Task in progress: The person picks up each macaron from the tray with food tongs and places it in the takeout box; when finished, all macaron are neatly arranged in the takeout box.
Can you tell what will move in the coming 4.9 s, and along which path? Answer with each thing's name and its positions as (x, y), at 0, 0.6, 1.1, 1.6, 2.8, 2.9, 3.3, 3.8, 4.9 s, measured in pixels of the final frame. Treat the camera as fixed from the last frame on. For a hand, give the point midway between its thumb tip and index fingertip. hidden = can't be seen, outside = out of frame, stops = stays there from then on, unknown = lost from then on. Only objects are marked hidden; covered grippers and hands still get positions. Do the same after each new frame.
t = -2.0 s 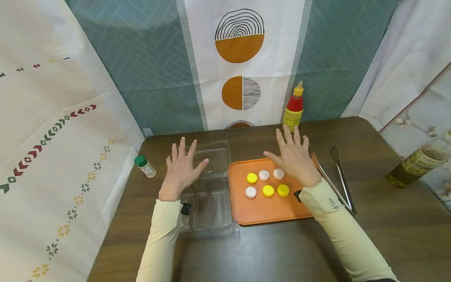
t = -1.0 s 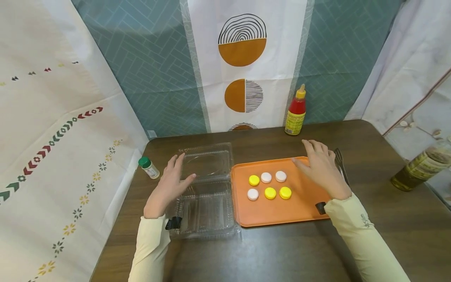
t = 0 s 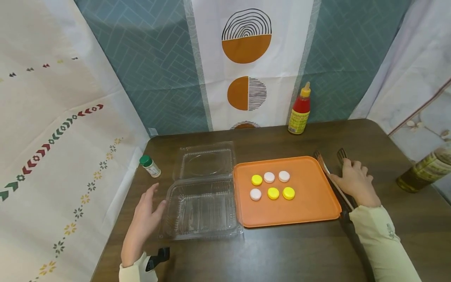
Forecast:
metal food tongs: (341, 183) (341, 184) (344, 179) (342, 172) (310, 181) (308, 180) (306, 183) (302, 180) (255, 176)
pale pink macaron: (284, 176) (284, 176) (284, 176) (284, 176) (284, 176) (284, 176) (284, 175) (279, 172) (234, 172)
left hand: (159, 193) (161, 206) (164, 209) (166, 209) (163, 209) (163, 209) (163, 209) stops
right hand: (337, 167) (341, 174) (347, 176) (344, 173) (318, 185) (317, 186) (315, 187) (312, 186) (266, 179)

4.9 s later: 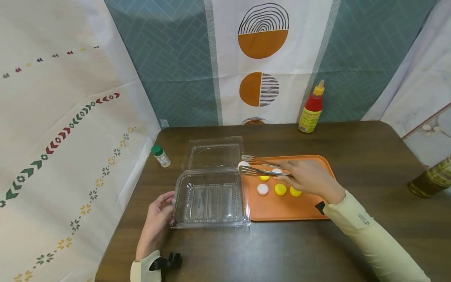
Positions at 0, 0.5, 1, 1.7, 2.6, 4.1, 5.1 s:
metal food tongs: (269, 168) (242, 173) (226, 180) (220, 185) (239, 180) (300, 175) (301, 176)
pale pink macaron: (244, 166) (217, 174) (202, 183) (197, 191) stops
right hand: (275, 175) (247, 176) (235, 185) (224, 190) (244, 186) (304, 182) (306, 184)

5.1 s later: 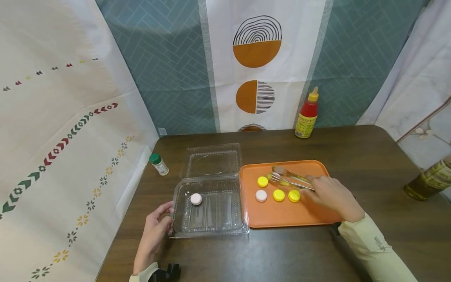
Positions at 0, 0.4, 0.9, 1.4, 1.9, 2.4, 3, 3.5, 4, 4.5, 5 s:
metal food tongs: (298, 181) (293, 177) (282, 173) (267, 174) (245, 180) (235, 188) (234, 193) (235, 193) (246, 183) (268, 179) (282, 182)
pale pink macaron: (276, 177) (269, 173) (256, 170) (242, 173) (222, 181) (213, 191) (212, 198) stops
right hand: (303, 189) (297, 185) (285, 180) (270, 180) (251, 185) (239, 191) (238, 200) (238, 199) (247, 189) (269, 185) (284, 191)

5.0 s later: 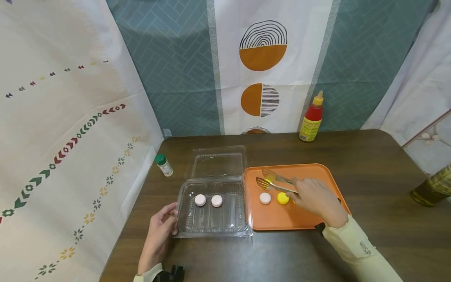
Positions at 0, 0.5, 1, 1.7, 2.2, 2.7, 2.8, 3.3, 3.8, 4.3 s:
metal food tongs: (286, 185) (288, 188) (283, 182) (268, 186) (259, 190) (255, 191) (253, 192) (249, 193) (252, 192) (256, 192)
yellow macaron: (267, 183) (267, 184) (259, 175) (242, 179) (234, 188) (231, 194) (230, 196) stops
right hand: (288, 193) (292, 199) (285, 188) (273, 193) (265, 198) (261, 196) (258, 197) (256, 198) (260, 200) (262, 198)

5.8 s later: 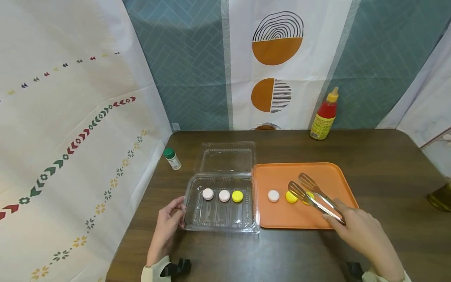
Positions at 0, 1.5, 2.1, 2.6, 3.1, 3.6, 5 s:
metal food tongs: (322, 202) (334, 206) (327, 184) (314, 170) (290, 175) (261, 191) (229, 208)
yellow macaron: (307, 197) (309, 192) (299, 171) (286, 160) (264, 167) (234, 188) (206, 214)
right hand: (326, 212) (339, 215) (332, 194) (317, 177) (296, 184) (268, 196) (236, 217)

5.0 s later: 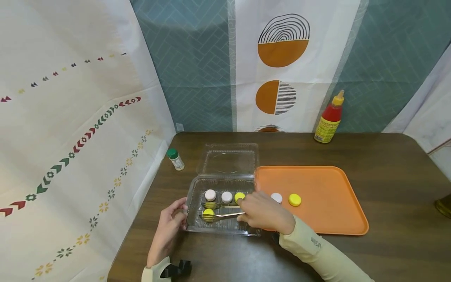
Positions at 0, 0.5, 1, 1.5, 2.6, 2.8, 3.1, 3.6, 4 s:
metal food tongs: (233, 210) (231, 209) (235, 207) (258, 204) (305, 206) (317, 209) (324, 213) (323, 212) (322, 207)
right hand: (239, 219) (239, 217) (246, 215) (267, 211) (309, 218) (321, 221) (329, 223) (328, 223) (326, 218)

